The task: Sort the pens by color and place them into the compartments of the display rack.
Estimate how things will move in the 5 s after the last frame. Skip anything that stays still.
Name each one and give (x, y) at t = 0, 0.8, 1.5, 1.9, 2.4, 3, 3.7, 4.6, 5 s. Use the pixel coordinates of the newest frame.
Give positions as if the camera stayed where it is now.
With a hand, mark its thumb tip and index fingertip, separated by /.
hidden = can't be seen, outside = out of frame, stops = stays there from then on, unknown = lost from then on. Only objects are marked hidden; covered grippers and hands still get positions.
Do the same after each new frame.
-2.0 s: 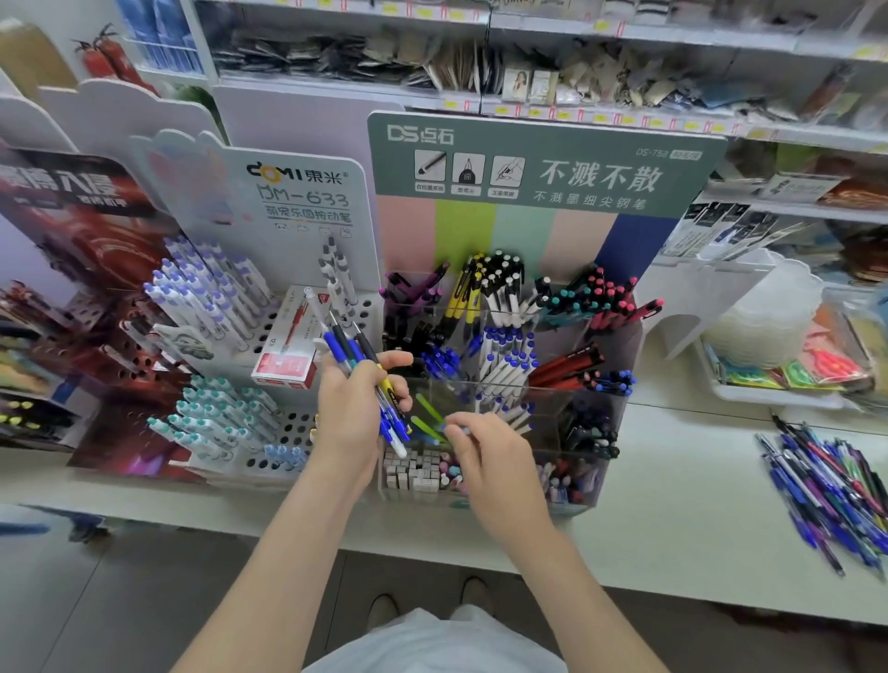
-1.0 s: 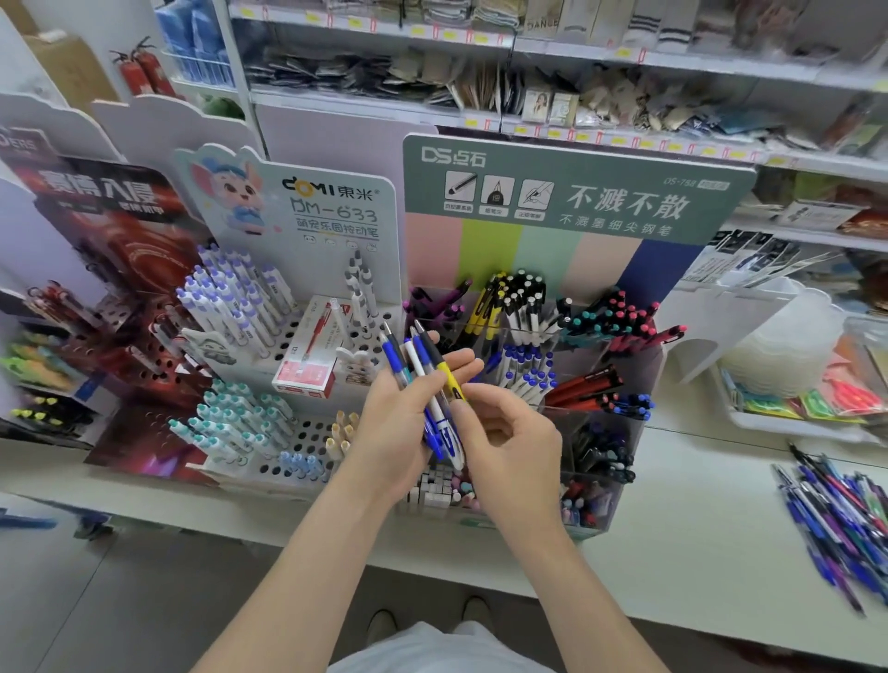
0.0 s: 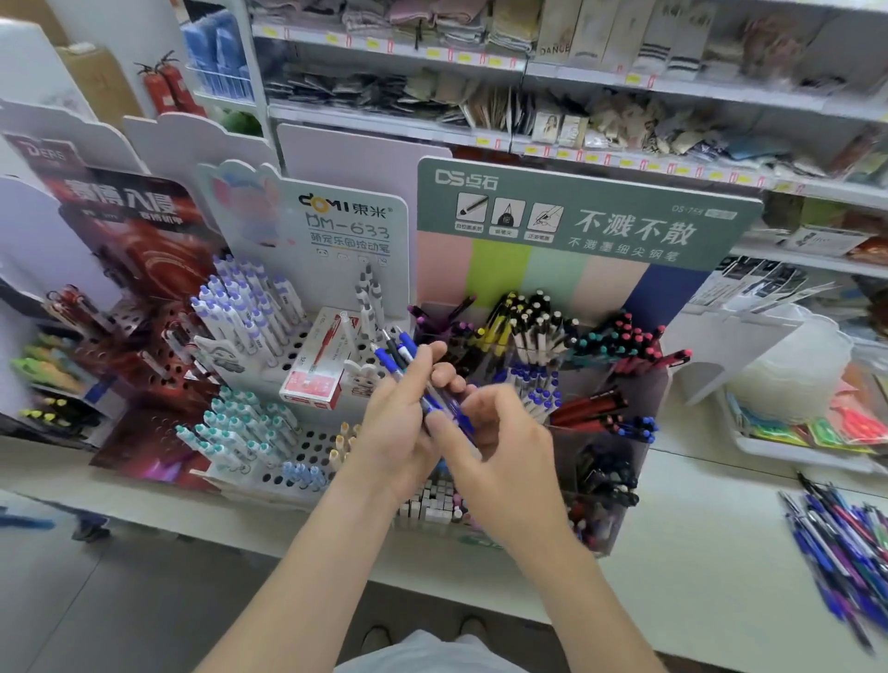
small bunch of assorted pens: (427, 389) (425, 400) (447, 432) (447, 365) (462, 360) (460, 353) (456, 400) (479, 448) (471, 435)
pair of clear blue-capped pens: hidden hidden (524, 378) (529, 379) (488, 375) (490, 394) hidden (470, 396) (470, 396)
left hand: (429, 350)/(449, 355) (439, 359)/(455, 385) (444, 360)/(460, 386) (468, 409)/(456, 378) (472, 385)/(473, 377) (461, 364)/(476, 365) (448, 360)/(462, 363) (485, 460)/(495, 471) (473, 449)/(494, 452)
right hand: (434, 419)/(459, 417) (447, 429)/(450, 395) (559, 397)/(560, 378) (559, 399)/(558, 374) (501, 369)/(503, 366) (489, 383)/(490, 375) (486, 445)/(485, 431) (536, 456)/(550, 438) (520, 475)/(519, 443)

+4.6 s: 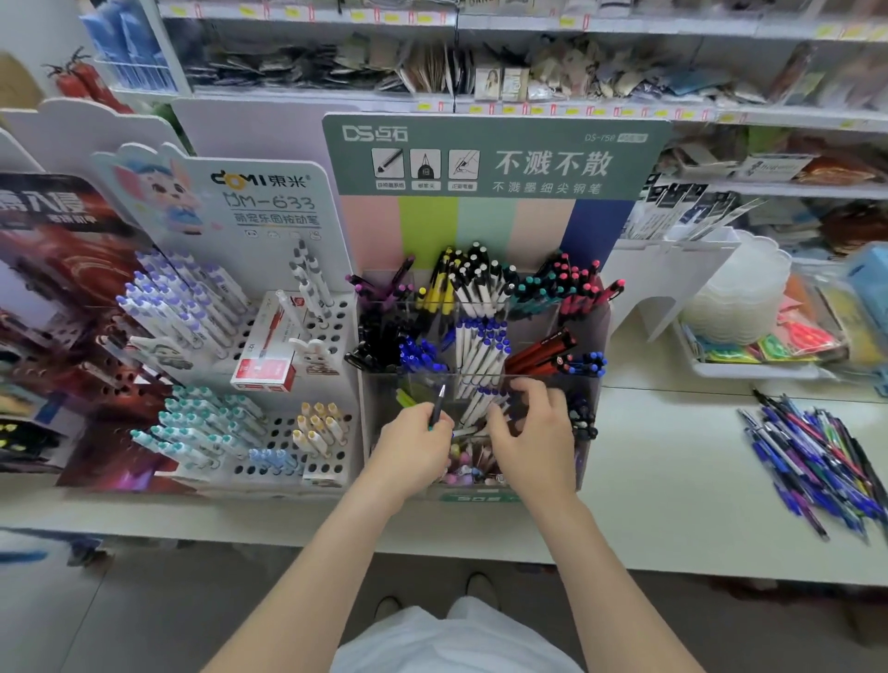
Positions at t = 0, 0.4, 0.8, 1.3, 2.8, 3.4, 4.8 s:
small bunch of assorted pens: (437, 407) (428, 394) (459, 342) hidden hidden hidden hidden
bunch of mostly blue pens: (788, 466) (788, 466) (788, 466) (788, 466) (788, 466) (788, 466) (773, 443)
left hand: (444, 416)/(456, 426) (431, 408)/(452, 408) (477, 337)/(480, 332) (520, 304)/(518, 256) (738, 575)/(738, 582) (835, 553)/(822, 549) (776, 433)/(762, 454)
right hand: (495, 407)/(507, 387) (482, 427)/(478, 397) (486, 381)/(482, 378) (564, 256)/(561, 261) (765, 620)/(732, 589) outside/(873, 603) (811, 481)/(793, 448)

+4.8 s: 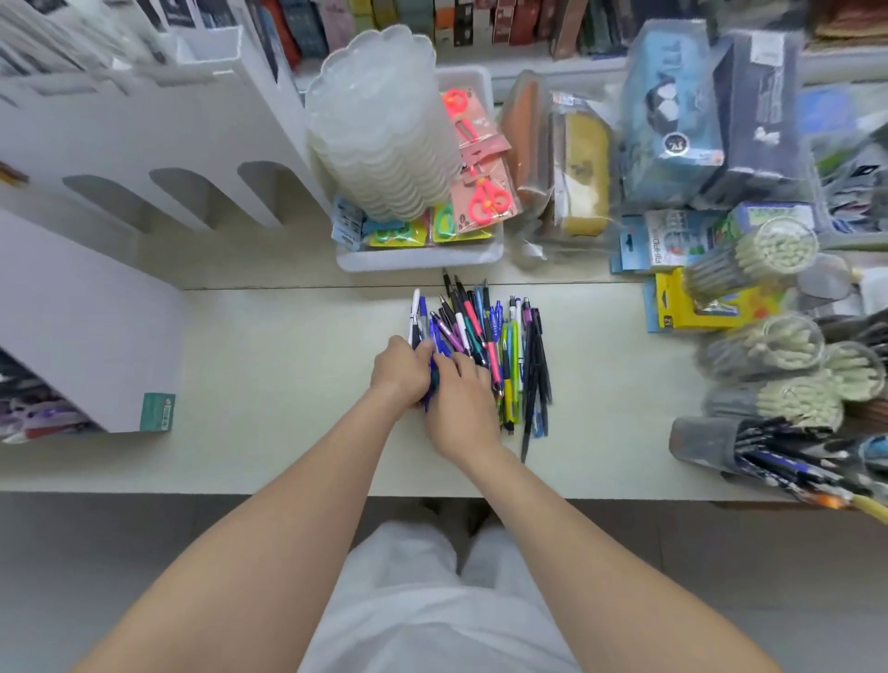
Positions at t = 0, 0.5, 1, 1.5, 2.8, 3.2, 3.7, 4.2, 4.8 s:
bunch of mostly blue pens: (433, 347) (419, 351) (415, 359) (416, 354) (504, 349) (524, 326) (482, 336) (463, 309) (445, 324)
left hand: (427, 337)/(414, 361) (397, 377)/(389, 400) (377, 389)/(383, 373) (360, 388)/(381, 379) (418, 345)/(417, 359) (463, 409)/(477, 385) (459, 357)/(482, 337) (494, 311)/(520, 335) (453, 281)/(449, 294)
right hand: (437, 394)/(441, 353) (408, 398)/(439, 368) (398, 384)/(445, 354) (420, 393)/(441, 352) (479, 347)/(489, 339) (508, 316)/(520, 316) (471, 347)/(499, 319) (462, 360)/(486, 314) (500, 362)/(479, 351)

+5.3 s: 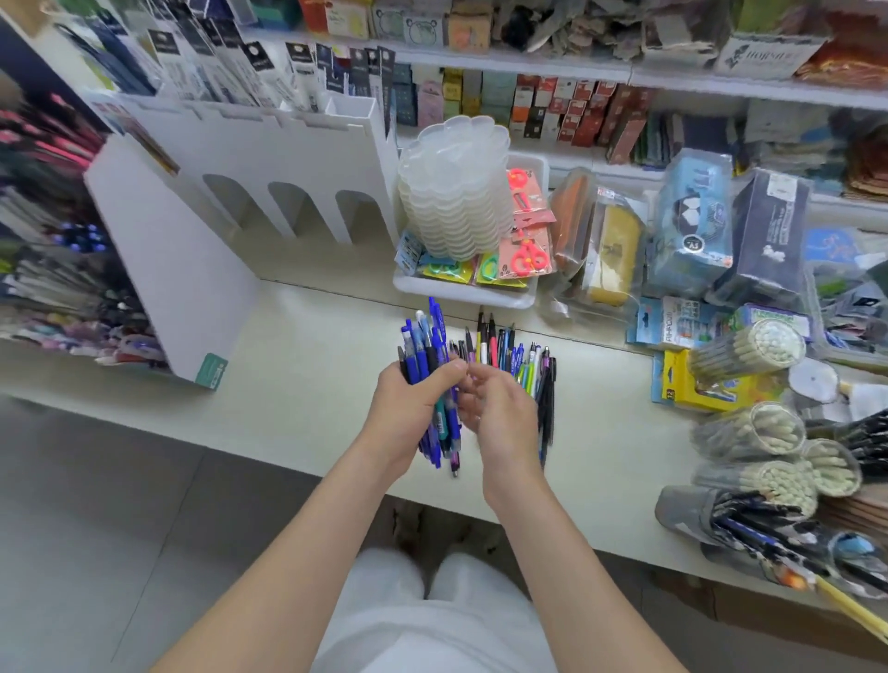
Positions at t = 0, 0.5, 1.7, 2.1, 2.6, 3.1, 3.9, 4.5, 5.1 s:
bunch of mostly blue pens: (431, 389) (287, 438) outside outside outside outside outside outside outside
left hand: (460, 365)/(459, 364) (319, 411)/(333, 402) outside outside outside outside outside outside outside
right hand: (482, 384)/(462, 366) (308, 381)/(291, 401) outside outside outside outside outside (10, 296)/(31, 286) outside

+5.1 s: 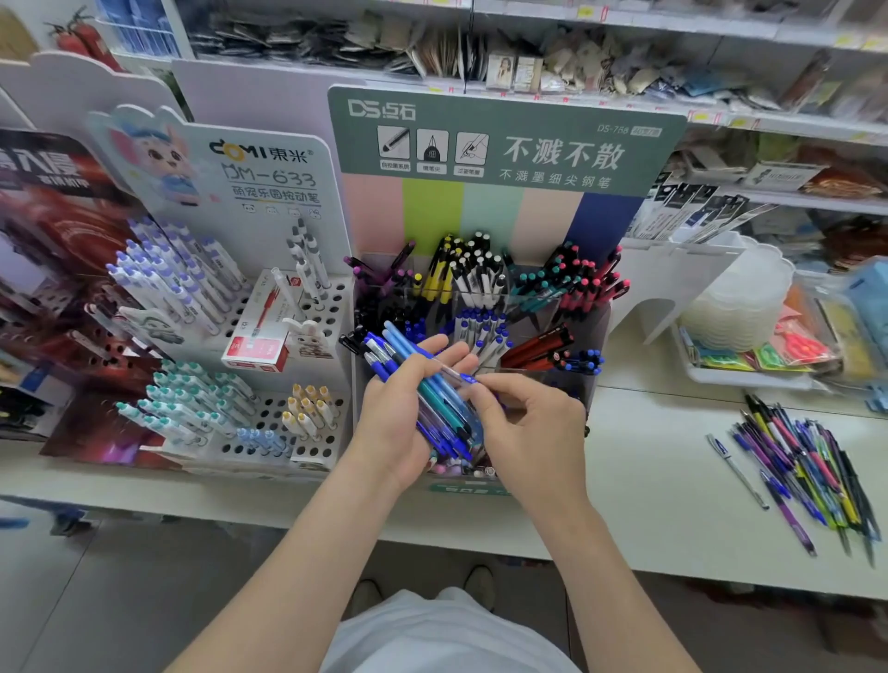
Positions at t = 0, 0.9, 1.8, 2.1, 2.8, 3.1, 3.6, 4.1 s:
bunch of mostly blue pens: (427, 393) (403, 365) (412, 356) (392, 350) (377, 334) (388, 335) (359, 330) (363, 333)
few translucent blue pens: hidden hidden (455, 329) (470, 330) (465, 317) (440, 326) (415, 340) (413, 337)
left hand: (440, 369)/(450, 346) (390, 317)/(406, 332) (421, 330)/(424, 322) (404, 318)/(389, 327) (402, 355)/(393, 355) (413, 349)/(411, 338) (383, 340)/(383, 334) (386, 342)/(390, 326)
right hand: (479, 384)/(473, 379) (429, 408)/(427, 350) (491, 354)/(489, 330) (504, 345)/(501, 319) (503, 325)/(491, 323) (482, 327)/(471, 324) (424, 330)/(426, 309) (430, 334)/(420, 302)

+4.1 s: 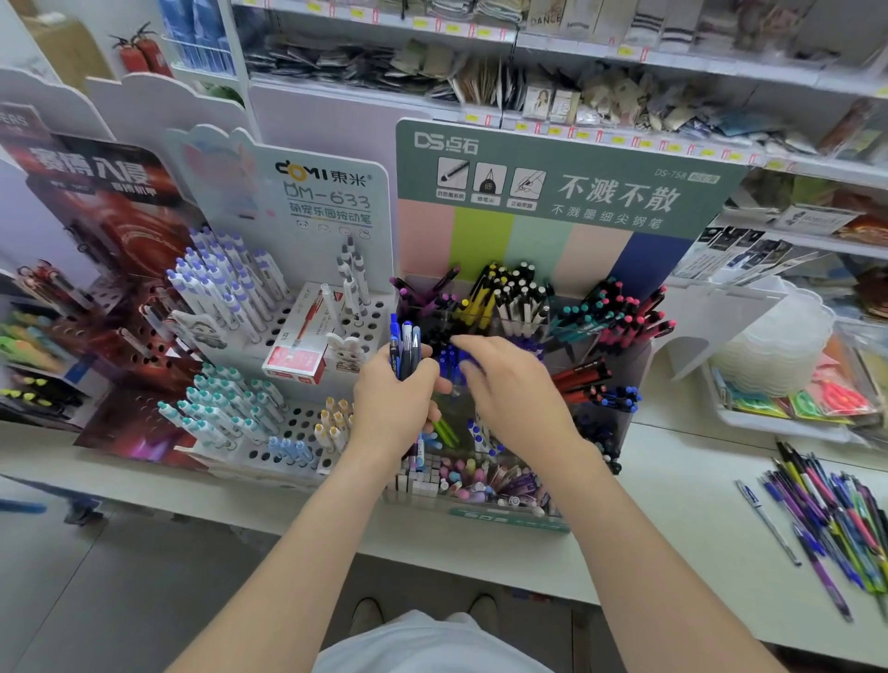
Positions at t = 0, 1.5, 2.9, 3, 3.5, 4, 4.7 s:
bunch of mostly blue pens: (405, 354) (430, 458) (407, 400) (422, 407) (441, 428) (449, 422) (487, 383)
white pen with blue trim: hidden (441, 437) (417, 373) (432, 388) (564, 423) hidden hidden
left hand: (427, 365)/(431, 349) (459, 453)/(485, 440) (423, 365)/(436, 356) (434, 364)/(453, 368) (460, 404)/(465, 399) (463, 398)/(467, 385) (485, 368)/(511, 348)
right hand: (470, 360)/(461, 327) (470, 386)/(459, 392) (433, 417)/(430, 407) (453, 421)/(446, 415) (544, 425)/(545, 427) (528, 440)/(519, 430) (517, 405)/(525, 390)

